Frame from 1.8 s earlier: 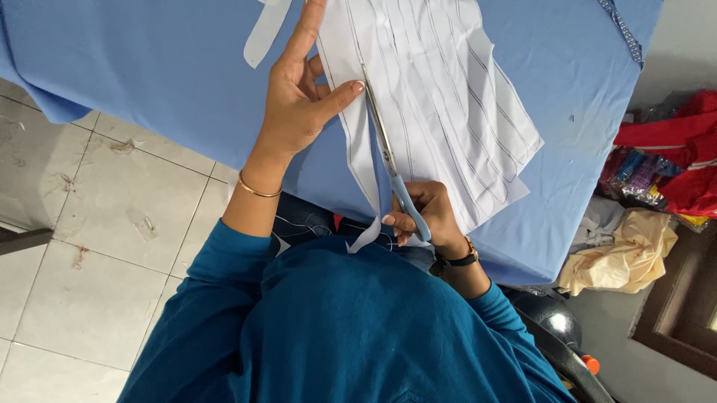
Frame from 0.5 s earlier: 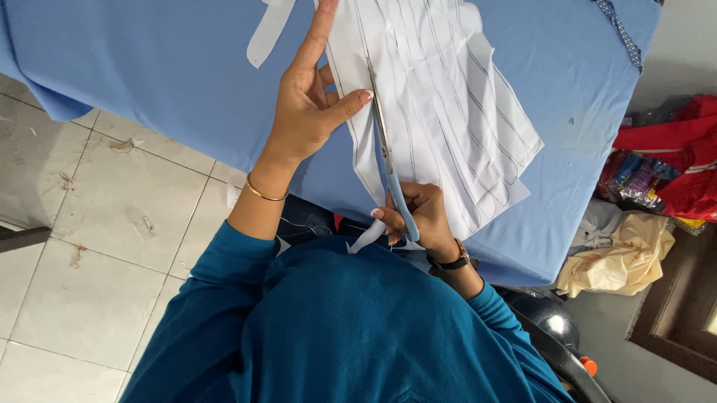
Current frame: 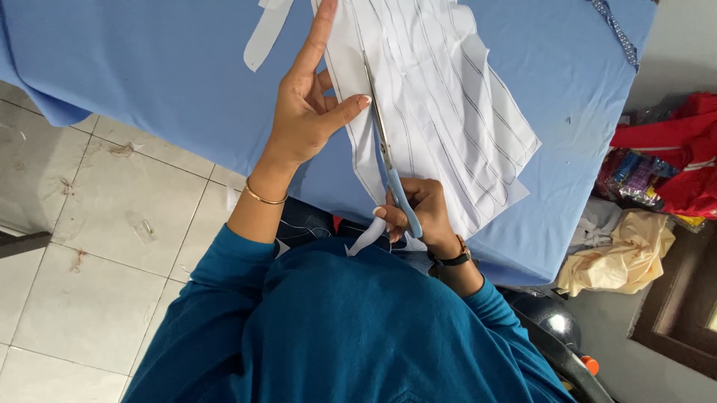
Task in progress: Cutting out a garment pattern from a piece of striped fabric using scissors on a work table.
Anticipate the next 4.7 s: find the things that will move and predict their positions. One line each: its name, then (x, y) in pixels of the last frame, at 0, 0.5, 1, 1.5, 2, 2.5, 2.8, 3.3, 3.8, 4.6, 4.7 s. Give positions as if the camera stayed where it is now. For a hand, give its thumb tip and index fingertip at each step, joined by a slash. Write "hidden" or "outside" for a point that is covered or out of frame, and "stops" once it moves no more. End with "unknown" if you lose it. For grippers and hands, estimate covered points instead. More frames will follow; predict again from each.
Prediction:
long white fabric pattern strip: (358, 121) (354, 119) (345, 98) (341, 101) (339, 104) (342, 109) (345, 112) (348, 115) stops
left hand: (369, 95)/(329, 8) (363, 88)/(324, 4) (348, 50)/outside (344, 58)/outside (344, 67)/outside (347, 75)/outside (349, 78)/outside stops

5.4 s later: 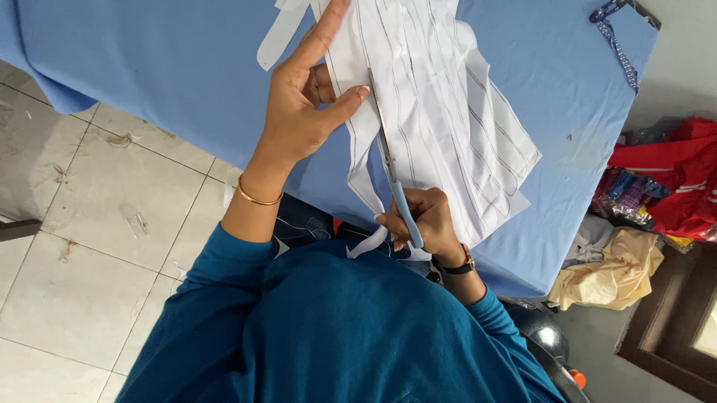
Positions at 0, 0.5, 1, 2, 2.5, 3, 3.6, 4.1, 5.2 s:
scissors with light blue handles: (392, 176) (389, 174) (394, 174) (392, 173) (395, 171) (393, 168) (393, 162) (396, 157) (395, 155)
long white fabric pattern strip: (362, 125) (361, 125) (364, 126) (368, 127) (370, 128) (370, 130) stops
left hand: (365, 87)/(342, 4) (368, 88)/(338, 2) (370, 91)/(338, 2) (372, 93)/(342, 4) (374, 96)/(345, 5) (375, 97)/(347, 8) (376, 101)/(348, 9) (378, 106)/(354, 15) (378, 109)/(358, 18)
right hand: (375, 219)/(394, 225) (372, 222)/(390, 226) (378, 223)/(398, 227) (373, 216)/(393, 225) (378, 218)/(395, 224) (374, 211)/(390, 221) (373, 207)/(391, 217) (377, 206)/(393, 213) (374, 200)/(393, 210)

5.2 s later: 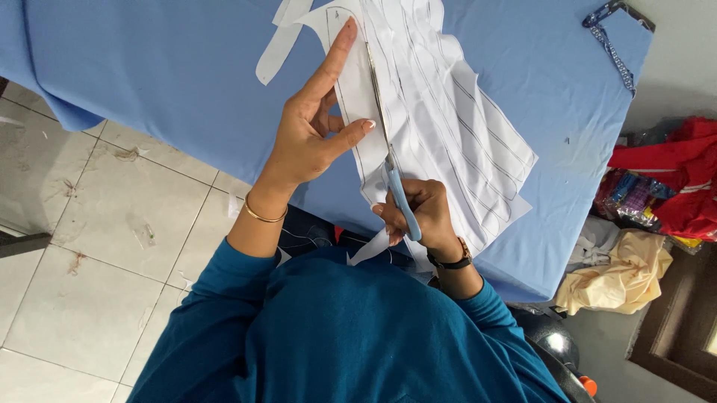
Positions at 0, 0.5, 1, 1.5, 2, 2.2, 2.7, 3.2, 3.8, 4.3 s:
scissors with light blue handles: (392, 162) (392, 159) (394, 158) (395, 157) (399, 157) (400, 155) (405, 157) (413, 156) (414, 152) (423, 148)
long white fabric pattern strip: (369, 143) (368, 145) (370, 147) (370, 148) (368, 150) (367, 151) (366, 153) (366, 158) (365, 159) (359, 160)
left hand: (373, 119)/(350, 33) (373, 123)/(352, 37) (376, 127)/(354, 38) (376, 128)/(351, 37) (373, 132)/(352, 42) (373, 132)/(356, 44) (374, 134)/(344, 39) (373, 141)/(349, 44) (374, 141)/(351, 42) (366, 145)/(354, 47)
right hand: (373, 207)/(391, 217) (374, 206)/(391, 215) (376, 205)/(396, 214) (377, 209)/(399, 213) (385, 208)/(404, 212) (386, 208)/(406, 210) (390, 208)/(413, 214) (402, 212)/(428, 213) (402, 204)/(428, 206) (416, 204)/(435, 202)

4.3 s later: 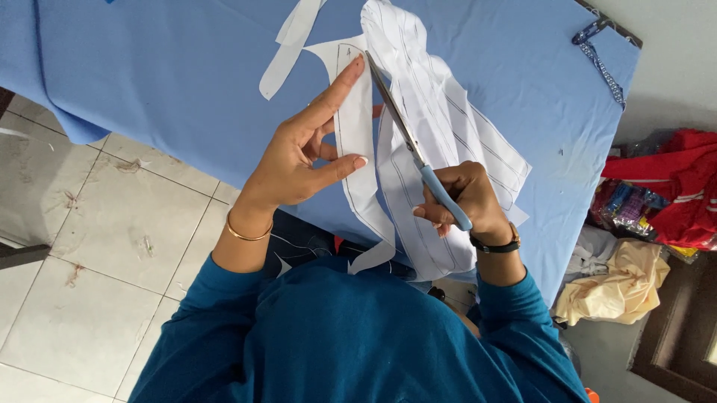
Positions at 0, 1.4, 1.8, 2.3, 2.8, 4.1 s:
scissors with light blue handles: (420, 161) (431, 153) (434, 148) (434, 150) (432, 149) (425, 144)
white fabric sheet with dark lines: (445, 139) (436, 140) (436, 139) (415, 148) stops
long white fabric pattern strip: (358, 174) (336, 176) (333, 180) (326, 184) (320, 187) (298, 181)
left hand: (365, 159)/(354, 68) (347, 168)/(360, 81) (344, 169)/(359, 82) (338, 173)/(359, 89) (331, 175)/(356, 90) (304, 186)/(342, 105)
right hand: (414, 216)/(433, 214) (429, 204)/(449, 205) (432, 199)/(462, 198) (433, 200)/(461, 200) (434, 197)/(456, 196) (433, 197)/(463, 188)

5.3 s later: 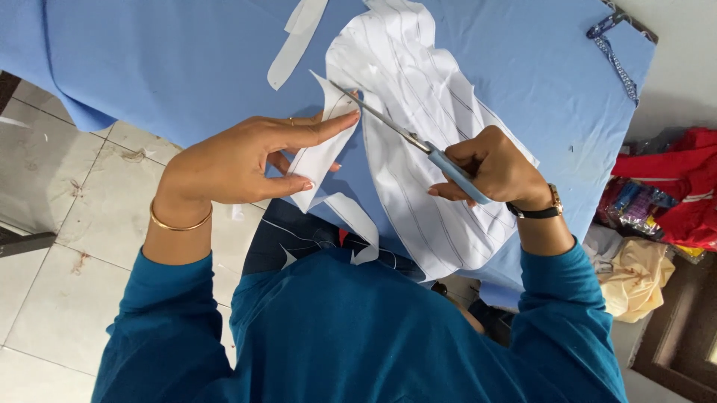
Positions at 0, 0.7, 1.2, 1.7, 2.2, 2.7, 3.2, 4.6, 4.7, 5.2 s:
scissors with light blue handles: (425, 147) (381, 137) (353, 170) (382, 131) (379, 133) (376, 134) (361, 139) (405, 244) stops
long white fabric pattern strip: (308, 179) (385, 219) (280, 217) (338, 79) (392, 59) (385, 54) (367, 65) (389, 112) stops
left hand: (308, 186)/(355, 118) (374, 220)/(368, 191) (228, 242)/(226, 211) (249, 128)/(261, 118) (374, 180)/(374, 151) (365, 163)/(361, 138) (374, 167)/(369, 143) (401, 166)/(398, 116) (400, 168)/(397, 118) (402, 172)/(396, 122)
right hand: (431, 195)/(471, 187) (388, 200)/(394, 183) (413, 174)/(407, 173) (414, 162)/(419, 162) (409, 170)/(418, 168) (405, 173)/(412, 172) (408, 169)/(402, 164) (390, 293)/(396, 287) (391, 292)/(397, 287) (397, 291)/(403, 288)

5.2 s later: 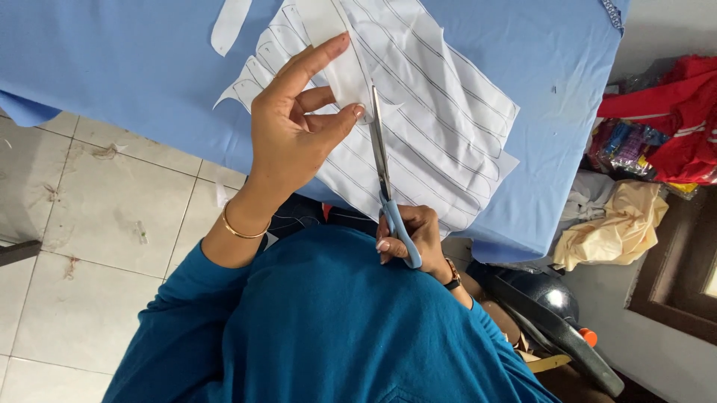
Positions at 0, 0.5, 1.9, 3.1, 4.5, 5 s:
long white fabric pattern strip: (332, 39) (332, 38) (341, 57) (340, 61) (346, 71) (350, 76)
left hand: (360, 107)/(342, 45) (362, 110)/(343, 47) (367, 133)/(356, 69) (366, 143)/(356, 75) (370, 162)/(361, 89) (371, 166)/(368, 96)
right hand: (375, 244)/(383, 241) (367, 241)/(381, 243) (368, 238)/(387, 242) (370, 242)/(388, 243) (366, 240)/(383, 242) (365, 233)/(382, 239)

